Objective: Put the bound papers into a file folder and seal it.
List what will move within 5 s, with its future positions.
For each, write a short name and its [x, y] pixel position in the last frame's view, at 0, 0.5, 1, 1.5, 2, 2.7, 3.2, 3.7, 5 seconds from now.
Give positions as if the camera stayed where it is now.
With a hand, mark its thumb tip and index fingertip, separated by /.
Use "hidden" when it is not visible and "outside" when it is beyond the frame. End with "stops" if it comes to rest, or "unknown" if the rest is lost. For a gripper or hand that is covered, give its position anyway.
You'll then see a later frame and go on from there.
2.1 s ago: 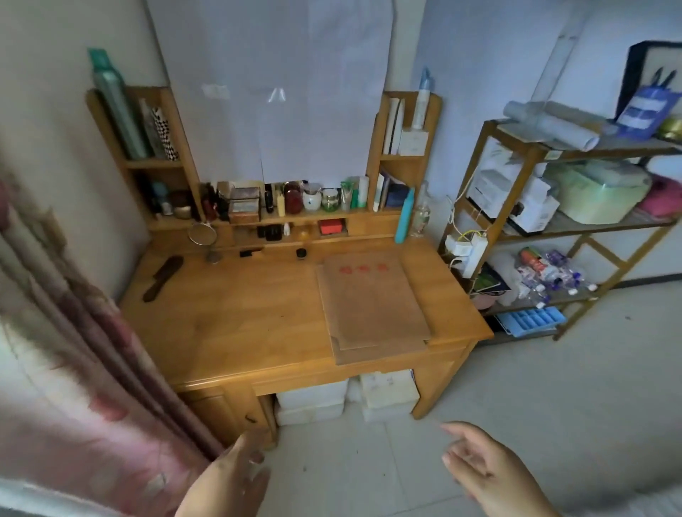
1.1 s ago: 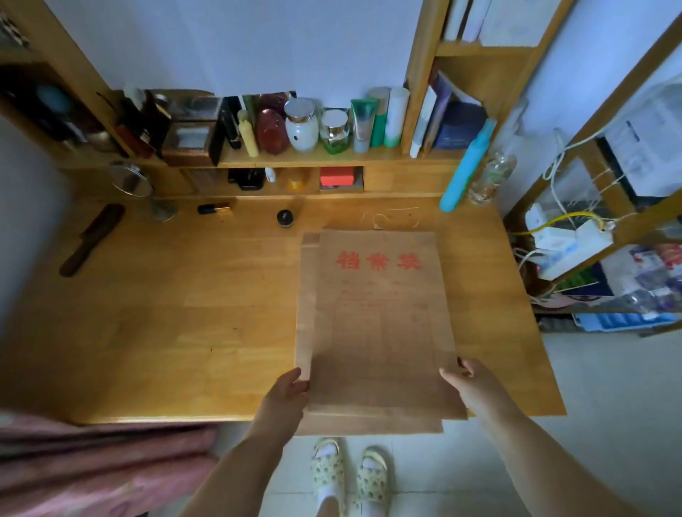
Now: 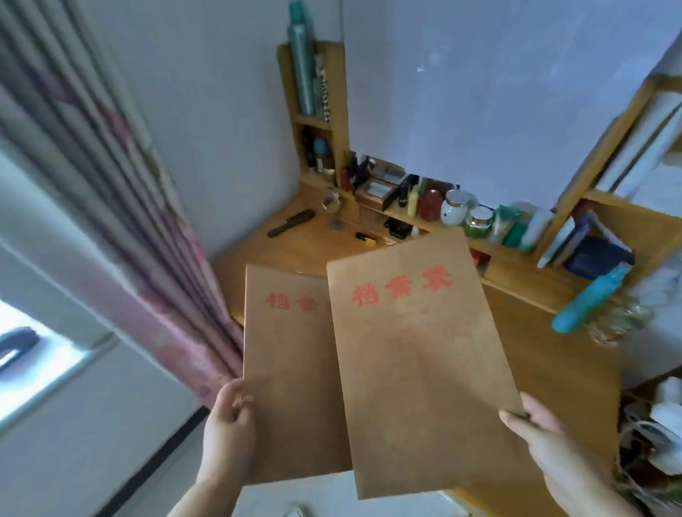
brown string-tie file envelope: [426, 368] [123, 429] outside outside outside outside outside outside outside
brown file envelope with worn flap: [296, 373] outside outside outside outside outside stops
right hand: [498, 409]/[504, 390] [191, 414]/[167, 409] outside outside outside outside outside outside outside

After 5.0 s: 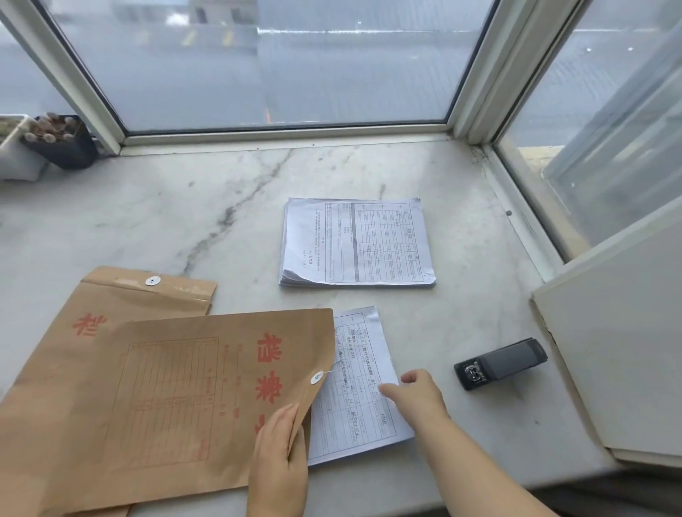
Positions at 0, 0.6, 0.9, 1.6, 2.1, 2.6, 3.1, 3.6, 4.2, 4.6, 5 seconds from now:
stack of printed paper forms: [346, 389] [344, 389] [340, 393] [372, 385] [373, 388] [380, 383] [392, 394] [358, 412] [365, 416] [387, 417] [379, 404]
brown string-tie file envelope: [197, 405] [196, 405] [197, 403] [175, 381] [175, 381] [176, 382] [171, 378] [155, 375] [220, 352] [247, 352] [270, 335]
left hand: [298, 430]/[302, 400] [289, 421]/[299, 401] [287, 411]/[305, 388] [313, 488]/[312, 435] [318, 465]/[299, 431] [265, 487]/[280, 420] [258, 399]/[266, 402] [204, 400]/[220, 382] [270, 417]/[281, 399] [286, 463]/[303, 424] unknown
right hand: [384, 388]/[401, 382] [376, 431]/[372, 421] [343, 445]/[339, 440] [415, 340]/[407, 334] [415, 420]/[406, 411] [421, 404]/[414, 392] [440, 416]/[428, 401] [424, 458]/[390, 427] [412, 421]/[394, 413] [392, 381]/[385, 374] [387, 321]/[363, 310]

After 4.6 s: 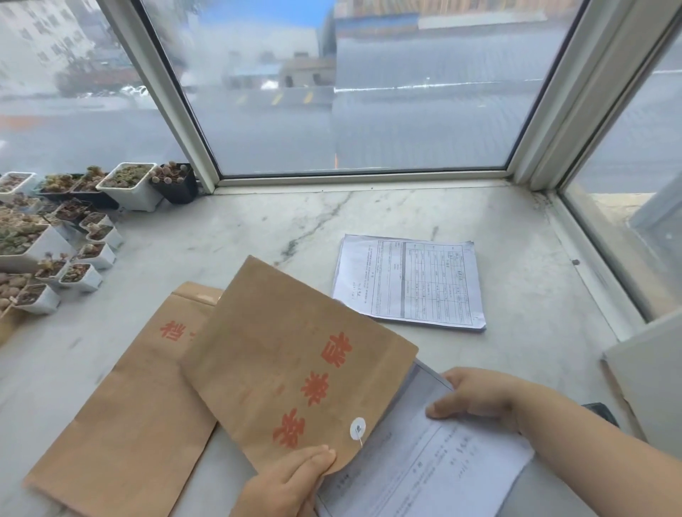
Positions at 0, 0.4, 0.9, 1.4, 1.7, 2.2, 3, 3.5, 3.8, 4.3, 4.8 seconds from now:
stack of printed paper forms: [421, 458] [409, 436] [426, 370] [392, 337] hidden hidden hidden hidden hidden hidden hidden
brown string-tie file envelope: [293, 368] [314, 353] [350, 328] [368, 327] [266, 319] [214, 394] [222, 402] [221, 402] [221, 401] [219, 403] [216, 404]
right hand: [429, 421]/[422, 413] [425, 354]/[402, 341] [444, 346]/[437, 334] [452, 281]/[457, 267] [296, 415]/[303, 321] [185, 501]/[171, 450] [116, 435]/[116, 436] [118, 421]/[135, 421] [138, 426]/[145, 434] [125, 429]/[125, 431] [162, 444]/[162, 443]

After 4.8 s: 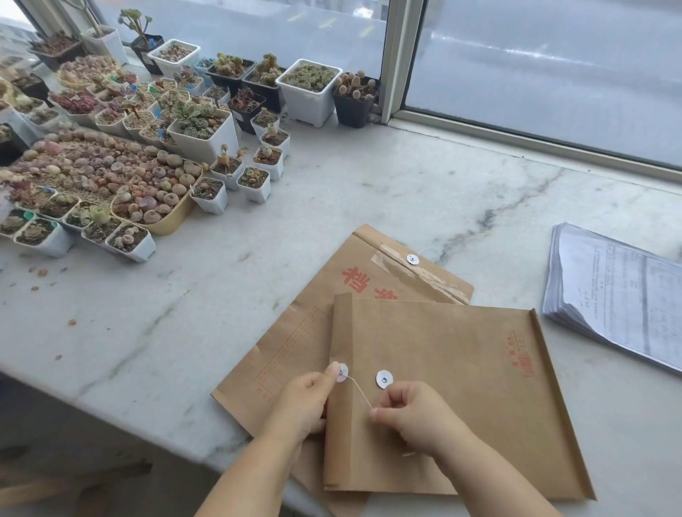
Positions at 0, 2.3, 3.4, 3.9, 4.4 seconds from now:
brown string-tie file envelope: [448, 394] [545, 443] [342, 271] stops
brown file envelope with worn flap: [304, 341] [350, 354] [433, 353] [519, 345] [550, 337]
left hand: [339, 362]/[345, 390] [317, 422]/[262, 436] [344, 405]/[375, 394] [395, 282]/[357, 241] [601, 377]/[601, 365]
right hand: [369, 413]/[379, 417] [639, 430]/[626, 414] [573, 303]/[527, 307] outside [671, 429]/[662, 418]

